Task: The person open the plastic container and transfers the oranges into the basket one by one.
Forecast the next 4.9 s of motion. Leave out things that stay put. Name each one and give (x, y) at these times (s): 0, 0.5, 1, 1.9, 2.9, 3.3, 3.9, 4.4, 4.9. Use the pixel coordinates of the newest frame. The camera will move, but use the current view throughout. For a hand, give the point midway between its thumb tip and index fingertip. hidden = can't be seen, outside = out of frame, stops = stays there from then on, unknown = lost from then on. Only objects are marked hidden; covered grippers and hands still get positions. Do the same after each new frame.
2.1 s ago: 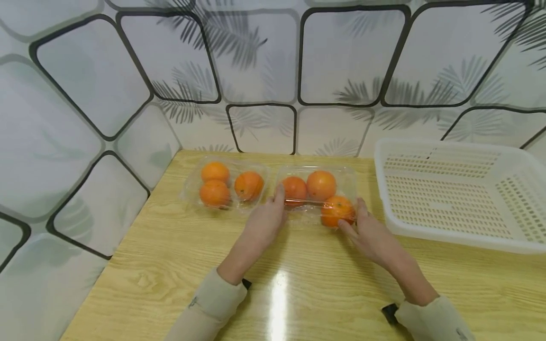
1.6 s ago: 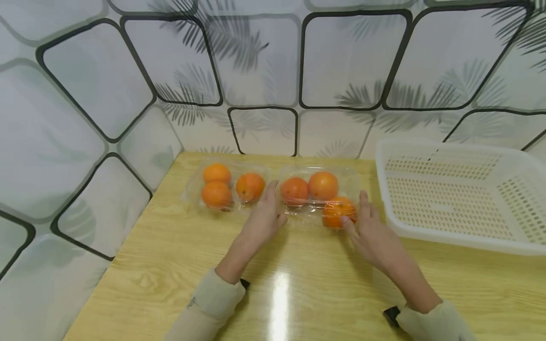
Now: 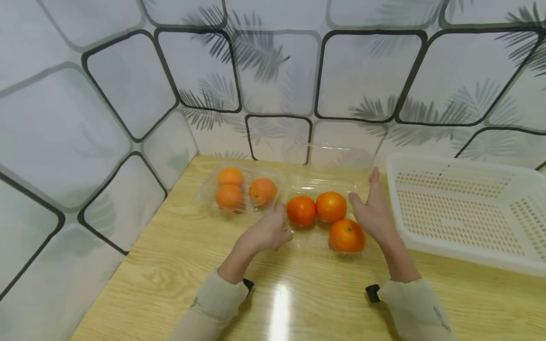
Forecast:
orange: (347, 236) (347, 236) (347, 236) (347, 236) (347, 236) (347, 236) (353, 224) (353, 223) (357, 227)
left hand: (288, 223) (288, 223) (291, 219) (295, 216) stops
right hand: (364, 179) (363, 184) (367, 189) (365, 195) (358, 198) (344, 208) (340, 217) (345, 226) (346, 232)

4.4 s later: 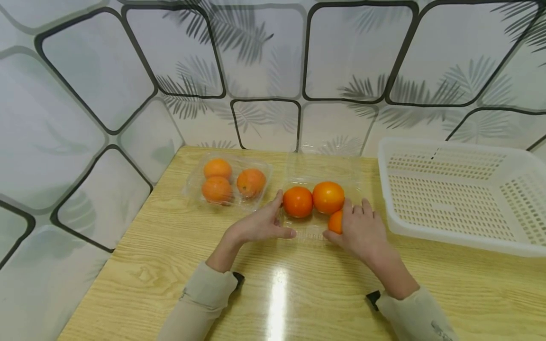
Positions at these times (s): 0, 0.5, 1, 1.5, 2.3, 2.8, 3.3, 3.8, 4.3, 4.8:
orange: (340, 224) (341, 225) (341, 223) (344, 220) (344, 214) (347, 203) (356, 190) (380, 178) (405, 175) (411, 183)
right hand: (336, 217) (337, 222) (337, 221) (337, 217) (331, 212) (333, 197) (347, 183) (371, 171) (398, 166) (403, 171)

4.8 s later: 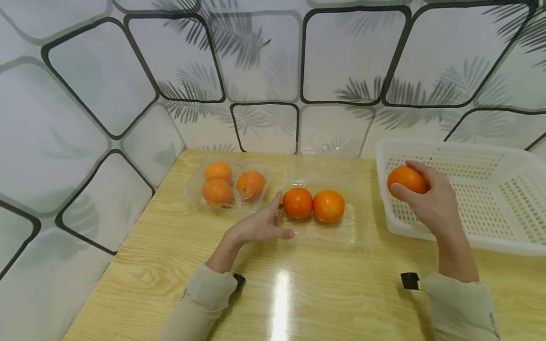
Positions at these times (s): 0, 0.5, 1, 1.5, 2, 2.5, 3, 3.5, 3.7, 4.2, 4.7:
orange: (407, 183) (407, 197) (410, 207) (412, 208) (413, 208) (416, 209) (413, 213) stops
right hand: (400, 172) (393, 187) (396, 201) (397, 206) (402, 210) (408, 210) (410, 201) (395, 187) (386, 184) (348, 188) (340, 190)

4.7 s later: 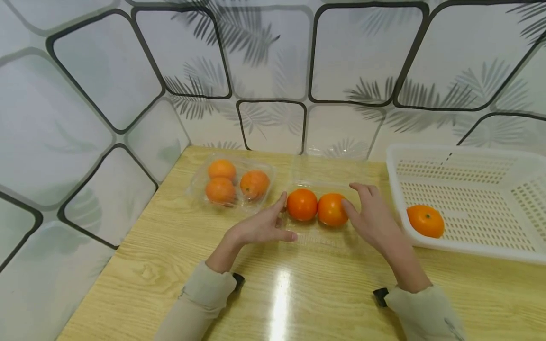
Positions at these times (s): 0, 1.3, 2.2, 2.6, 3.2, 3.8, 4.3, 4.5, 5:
right hand: (347, 193) (327, 216) (329, 219) (329, 216) (328, 215) (322, 214) (319, 214) stops

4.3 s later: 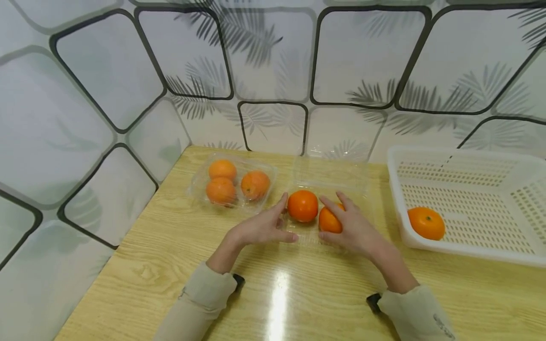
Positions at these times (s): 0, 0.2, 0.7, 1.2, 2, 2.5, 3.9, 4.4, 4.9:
orange: (333, 220) (332, 219) (333, 218) (336, 216) (366, 186) (415, 178) (430, 191) (417, 192) (414, 184)
right hand: (320, 215) (319, 215) (319, 214) (322, 214) (351, 187) (394, 177) (415, 186) (419, 192) (425, 200)

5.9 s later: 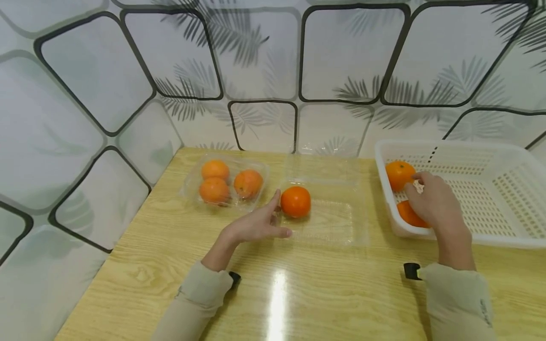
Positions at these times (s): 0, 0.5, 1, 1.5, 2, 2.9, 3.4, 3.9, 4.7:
orange: (295, 202) (295, 202) (295, 202) (295, 202) (295, 202) (303, 206) (311, 210) (315, 212) (319, 220)
right hand: (410, 181) (397, 166) (376, 169) (349, 178) (302, 207) (303, 216) (306, 212) (311, 208) (312, 220)

